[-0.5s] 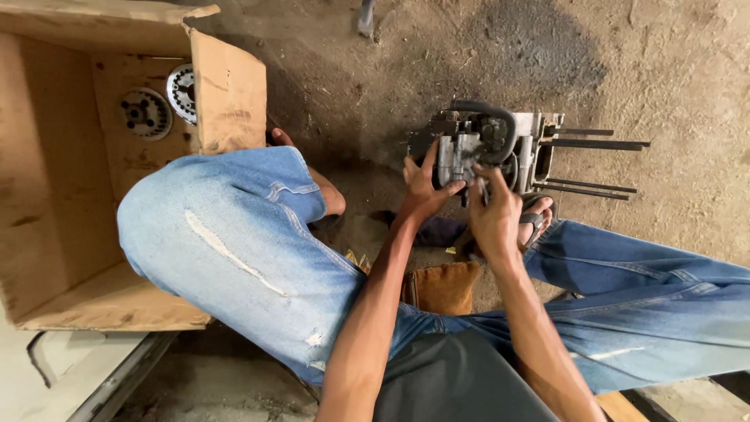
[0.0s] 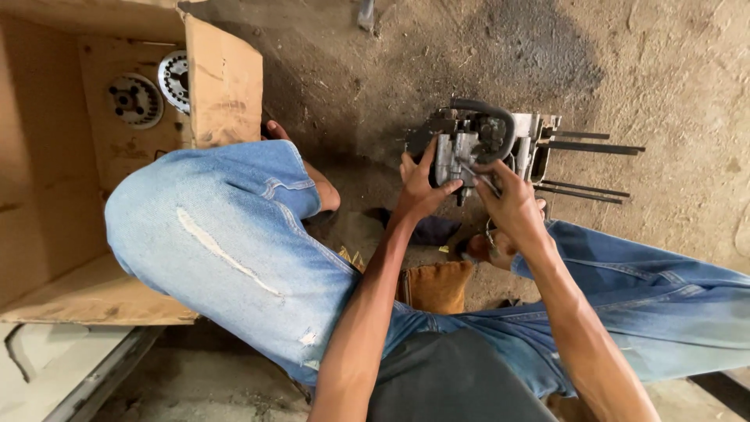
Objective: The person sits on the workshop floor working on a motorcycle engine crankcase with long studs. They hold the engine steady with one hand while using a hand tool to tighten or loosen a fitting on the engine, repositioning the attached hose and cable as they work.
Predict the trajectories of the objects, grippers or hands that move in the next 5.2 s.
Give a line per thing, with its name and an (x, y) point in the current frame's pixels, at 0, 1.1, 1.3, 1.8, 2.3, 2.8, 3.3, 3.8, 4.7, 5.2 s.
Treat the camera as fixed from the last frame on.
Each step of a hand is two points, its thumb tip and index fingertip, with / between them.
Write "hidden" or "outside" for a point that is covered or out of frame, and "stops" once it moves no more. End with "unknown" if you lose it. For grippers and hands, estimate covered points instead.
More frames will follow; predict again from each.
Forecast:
slim metal hand tool: (487, 184) (485, 188) (479, 177) (478, 174) (481, 170) (479, 173) (477, 172) (487, 172) (486, 184) (493, 160)
right hand: (480, 183)/(481, 172) (481, 182)/(482, 180) (477, 171)/(474, 166) (474, 168)/(472, 163) (478, 163)/(476, 155) (475, 171)/(473, 160) (476, 165)/(472, 158) (483, 165)/(483, 156) (482, 181)/(481, 167) (491, 154)/(487, 146)

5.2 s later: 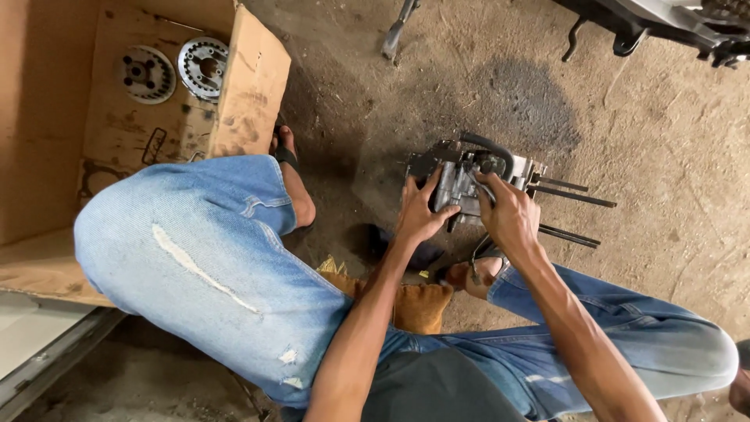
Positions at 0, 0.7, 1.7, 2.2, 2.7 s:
right hand: (485, 187)/(482, 180) (479, 193)/(480, 178) (478, 195)/(481, 186) (477, 205)/(482, 193) (487, 207)/(492, 190)

